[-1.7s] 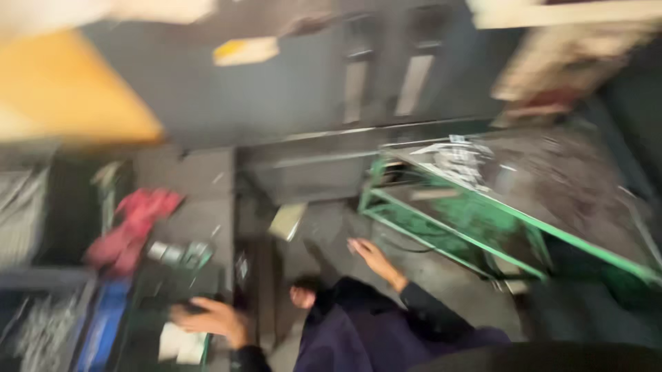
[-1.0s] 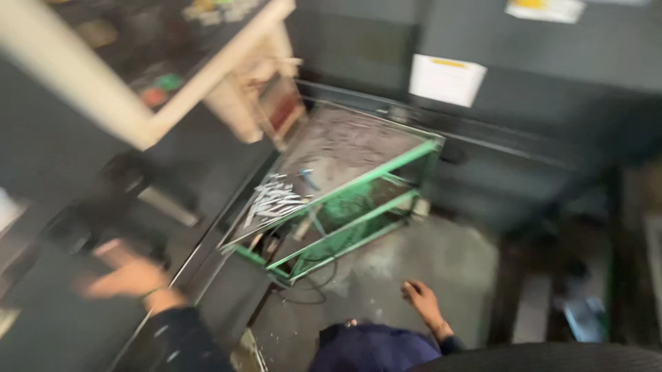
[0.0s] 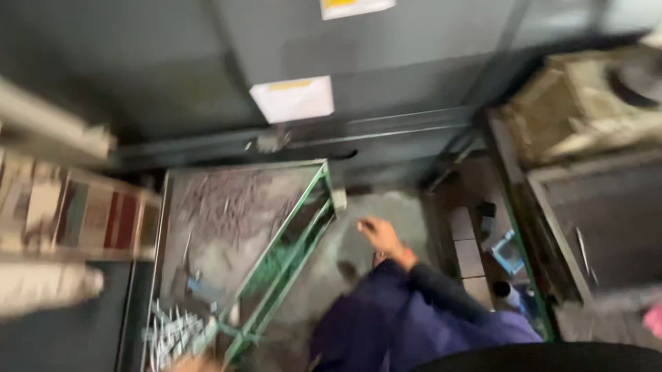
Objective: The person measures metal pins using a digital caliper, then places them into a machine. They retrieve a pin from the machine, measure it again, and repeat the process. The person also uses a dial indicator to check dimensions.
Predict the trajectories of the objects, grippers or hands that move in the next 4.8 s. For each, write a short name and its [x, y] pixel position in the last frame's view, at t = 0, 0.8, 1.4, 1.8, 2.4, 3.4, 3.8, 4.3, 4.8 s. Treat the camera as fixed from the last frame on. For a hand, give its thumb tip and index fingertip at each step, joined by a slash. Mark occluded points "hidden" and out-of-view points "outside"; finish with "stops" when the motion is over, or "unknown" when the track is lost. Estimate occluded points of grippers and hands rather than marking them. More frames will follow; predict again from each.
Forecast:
grey sliding lathe door with window and caution label: [362, 57] [362, 57] [362, 57] outside outside outside outside stops
dark metal pin: hidden hidden [373, 159] [446, 142] [470, 119] outside outside [521, 1] outside
left hand: [173, 331]/[154, 359] [286, 246]/[277, 242] [323, 138]/[323, 131] outside outside unknown
right hand: [358, 226]/[359, 220] [266, 193]/[264, 185] [374, 167]/[367, 158] [443, 154]/[448, 143] [459, 134]/[474, 123] [519, 12]/outside [521, 20]/[548, 1] [521, 29]/[544, 1] outside

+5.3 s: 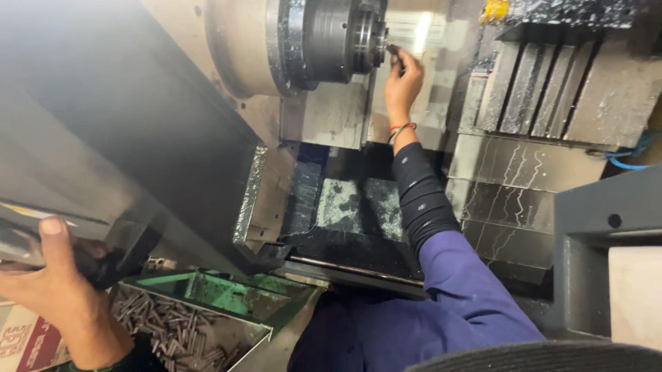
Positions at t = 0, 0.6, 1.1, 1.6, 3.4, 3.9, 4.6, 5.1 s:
grey sliding lathe door with window and caution label: [114, 155] [114, 155] [114, 155] [114, 155] [126, 170] [124, 167] [109, 164] [128, 246]
dark metal pin: [391, 49] [403, 50] [408, 48] [411, 54] [406, 53] [406, 53] [406, 53] hidden
dark bored metal pin: hidden [38, 261] [27, 279] [40, 279] hidden hidden hidden [91, 261]
left hand: [52, 231]/[36, 231] outside/[26, 240] outside/[33, 262] outside/[20, 273] [72, 269]/[94, 277] [73, 260]/[102, 272] [103, 227]/[50, 216] [174, 202]/[128, 214]
right hand: [396, 57]/[395, 47] [402, 42]/[405, 25] [407, 51]/[408, 34] [410, 58]/[411, 42] unknown

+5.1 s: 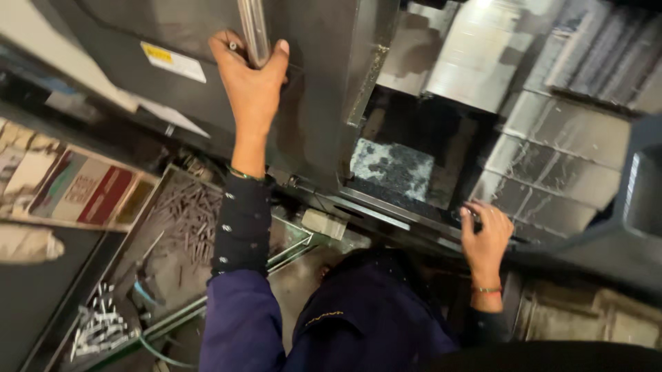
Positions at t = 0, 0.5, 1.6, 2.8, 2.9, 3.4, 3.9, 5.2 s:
grey sliding lathe door with window and caution label: [238, 72] [373, 64] [450, 64] [404, 167] stops
dark bored metal pin: [234, 46] [371, 103] [567, 197] outside outside outside outside [280, 321]
air blow gun with blue trigger: [134, 289] hidden hidden [145, 275] [143, 268] outside outside [174, 278]
left hand: [283, 42]/[242, 44] [427, 111]/[389, 97] [607, 212]/[574, 191] outside outside outside outside [268, 313]/[277, 304]
right hand: [463, 211]/[468, 206] outside [522, 297]/[544, 303] [145, 277]/[161, 236] [156, 276]/[161, 241] [231, 366]/[214, 361] outside/[214, 370] [273, 331]/[276, 316]

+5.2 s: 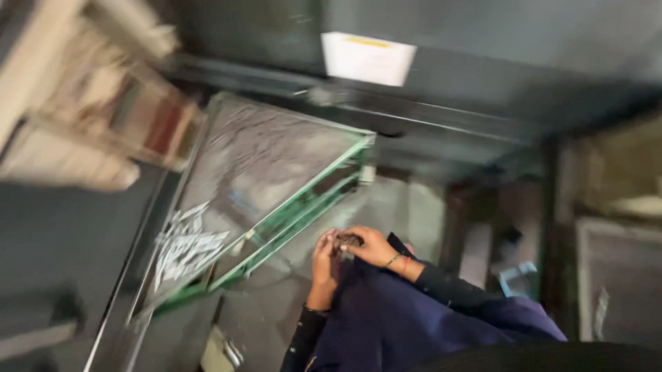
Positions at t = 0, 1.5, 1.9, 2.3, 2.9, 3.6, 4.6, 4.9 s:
dark bored metal pin: [343, 241] outside outside outside outside [526, 218] [465, 238] [500, 247]
small steel plug gauge pin: hidden [586, 290] [586, 290] [586, 290] [586, 290] [586, 290] [565, 289] [559, 268]
left hand: [328, 238]/[333, 231] [398, 214]/[398, 208] [399, 215]/[398, 208] [400, 214]/[398, 207] [399, 214]/[397, 206] [449, 213]/[458, 219] [470, 238]/[475, 237] [504, 247]/[511, 243]
right hand: [342, 245]/[342, 232] outside outside outside outside [535, 225]/[540, 216] [570, 288]/[578, 284] [565, 274]/[573, 263]

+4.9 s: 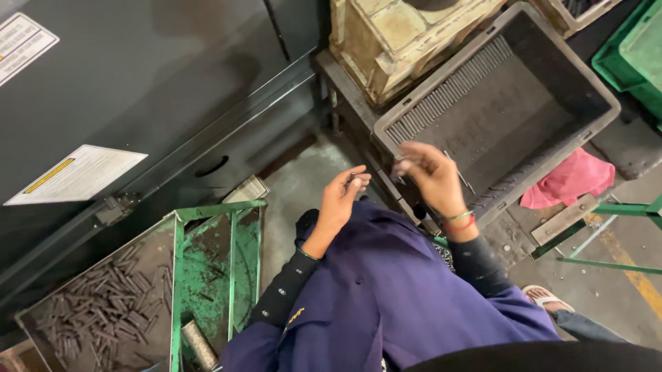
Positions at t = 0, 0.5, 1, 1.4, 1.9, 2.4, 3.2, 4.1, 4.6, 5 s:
dark bored metal pin: [357, 180] [359, 179] [356, 175] [343, 172] [339, 170] [337, 174] [324, 167] [356, 177] [381, 171] [465, 106]
small steel plug gauge pin: [401, 160] [370, 176] [365, 174] [358, 182] [354, 179] [361, 181] [360, 179] [421, 153] [437, 161] [437, 161]
left hand: [358, 179]/[362, 167] [361, 182]/[364, 167] [355, 181]/[358, 169] [338, 165]/[347, 160] [339, 167]/[344, 161] [333, 169]/[334, 162] [329, 164]/[329, 157] [359, 176]/[361, 167] [382, 174]/[382, 165] [371, 180]/[366, 168]
right hand: [405, 165]/[404, 150] [374, 175]/[371, 170] [374, 176]/[369, 169] [362, 185]/[362, 179] [359, 182]/[356, 175] [368, 183]/[368, 174] [367, 183]/[371, 180] [418, 164]/[425, 156] [396, 184]/[398, 172] [459, 111]/[459, 104]

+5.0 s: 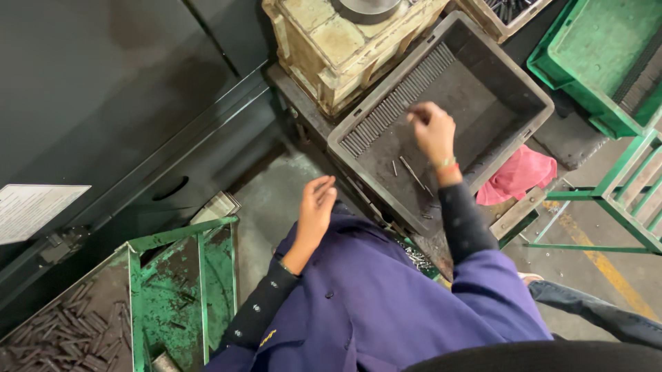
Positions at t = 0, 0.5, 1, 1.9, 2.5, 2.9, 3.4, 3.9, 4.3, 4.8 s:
dark bored metal pin: [416, 112] [415, 86] hidden hidden hidden hidden hidden hidden hidden hidden
left hand: [332, 191]/[327, 179] [276, 223]/[272, 217] [273, 235]/[267, 229] outside outside outside outside outside outside outside
right hand: [411, 116]/[410, 110] [413, 87]/[413, 82] [415, 60]/[416, 54] outside outside outside outside outside outside outside

